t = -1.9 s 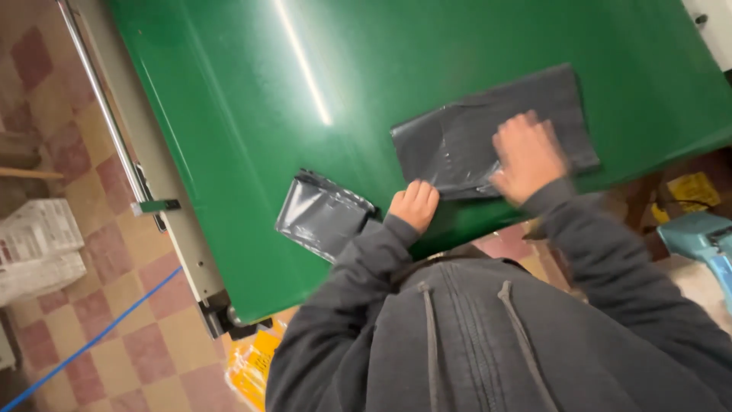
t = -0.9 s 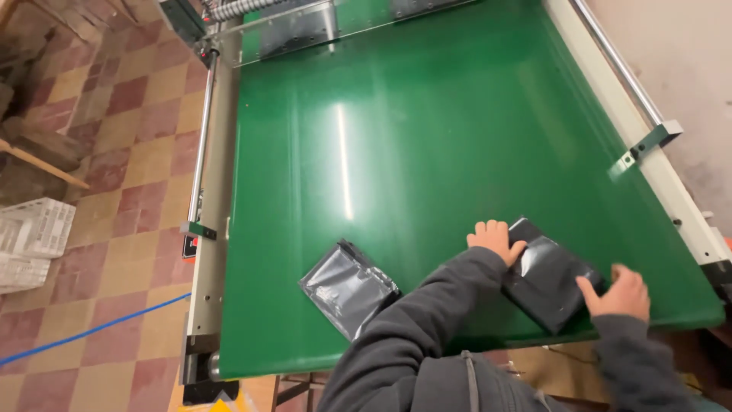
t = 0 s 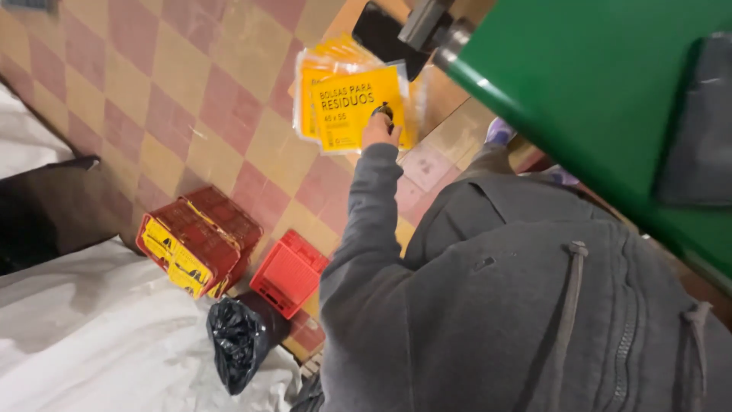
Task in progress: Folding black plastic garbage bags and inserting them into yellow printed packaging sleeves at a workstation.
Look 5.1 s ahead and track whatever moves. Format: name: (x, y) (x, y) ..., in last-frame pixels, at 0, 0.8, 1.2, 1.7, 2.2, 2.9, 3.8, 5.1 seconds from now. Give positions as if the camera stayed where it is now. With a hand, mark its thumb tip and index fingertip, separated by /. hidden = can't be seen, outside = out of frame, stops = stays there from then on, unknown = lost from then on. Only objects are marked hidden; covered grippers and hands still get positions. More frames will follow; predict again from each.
yellow printed packaging sleeve: (359, 108) (707, 7) outside outside outside outside outside hidden
left hand: (406, 124)/(394, 122) outside outside outside outside outside outside outside

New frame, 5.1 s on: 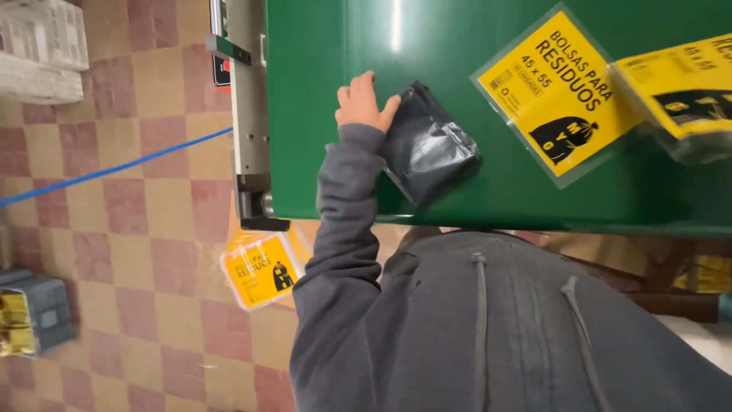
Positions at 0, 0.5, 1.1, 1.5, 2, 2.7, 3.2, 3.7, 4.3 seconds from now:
folded black garbage bags: (426, 143) (483, 161) (624, 244) (611, 229) (586, 227) (540, 209) (527, 207) (543, 174) (538, 183)
yellow printed packaging sleeve: (555, 96) (555, 96) (577, 101) (579, 107) (590, 113) (630, 89) (597, 70) (587, 69) (576, 85)
left hand: (401, 94)/(379, 65) (470, 127)/(468, 112) (582, 154)/(579, 143) (571, 160)/(576, 149) (589, 175)/(593, 152) (605, 154)/(629, 143) (610, 137)/(629, 132) (494, 133)/(485, 123) (492, 146)/(485, 146)

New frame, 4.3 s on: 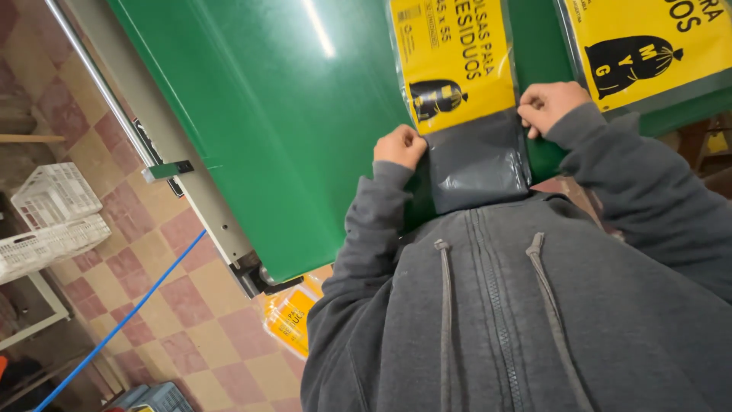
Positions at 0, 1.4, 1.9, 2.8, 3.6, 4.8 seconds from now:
yellow printed packaging sleeve: (650, 46) (650, 46) (650, 46) (514, 63) hidden outside
yellow printed packaging sleeve: (454, 57) outside outside (519, 234) (647, 274) outside
left hand: (420, 139)/(415, 141) outside (670, 18)/outside (493, 150)/(499, 89) (571, 230)/(584, 220) outside

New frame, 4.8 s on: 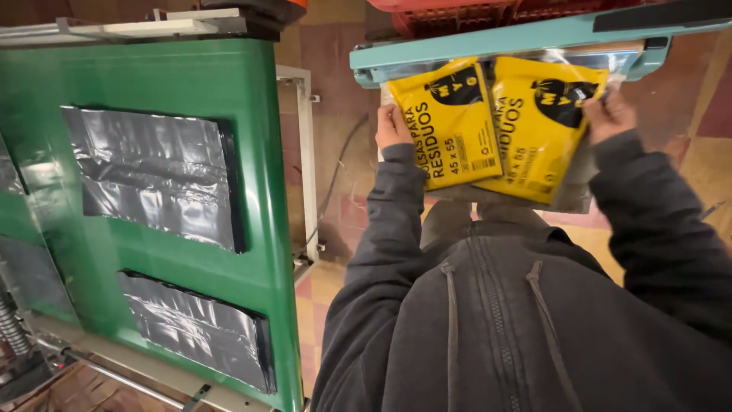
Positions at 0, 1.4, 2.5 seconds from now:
yellow printed packaging sleeve: (544, 128) (565, 117) (562, 120)
left hand: (397, 107)/(396, 106) (503, 117)/(498, 69) (560, 125)/(565, 74)
right hand: (589, 101)/(595, 104) (506, 117)/(521, 72) (585, 25)/(589, 12)

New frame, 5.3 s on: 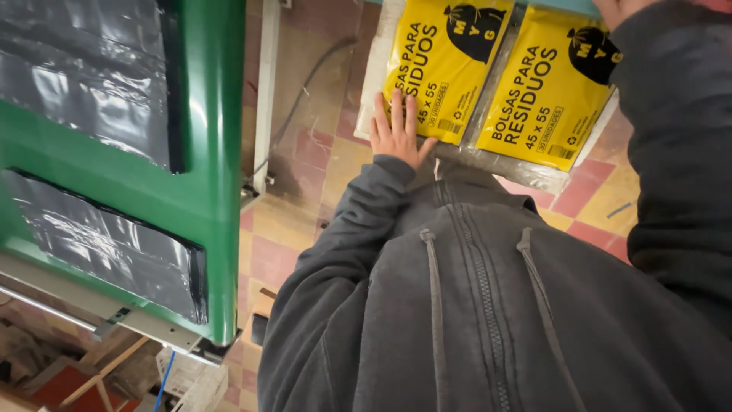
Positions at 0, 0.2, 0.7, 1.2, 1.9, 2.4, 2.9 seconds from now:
yellow printed packaging sleeve: (549, 92) (549, 92) (549, 92) (553, 113) (481, 129) hidden hidden
yellow printed packaging sleeve: (446, 66) (446, 66) (458, 63) (450, 85) (459, 145) hidden hidden
teal heat sealer arm: hidden outside (569, 6) (552, 9) (552, 9) (552, 9) hidden
flat stack of black garbage bags: (86, 74) (86, 74) (86, 74) (86, 74) (86, 74) (86, 74) (59, 80)
left hand: (437, 138)/(409, 96) (434, 101)/(395, 67) (436, 64)/(404, 49) (420, 86)/(409, 73) (448, 165)/(436, 132) (207, 217)/(172, 213) (180, 226)/(149, 218)

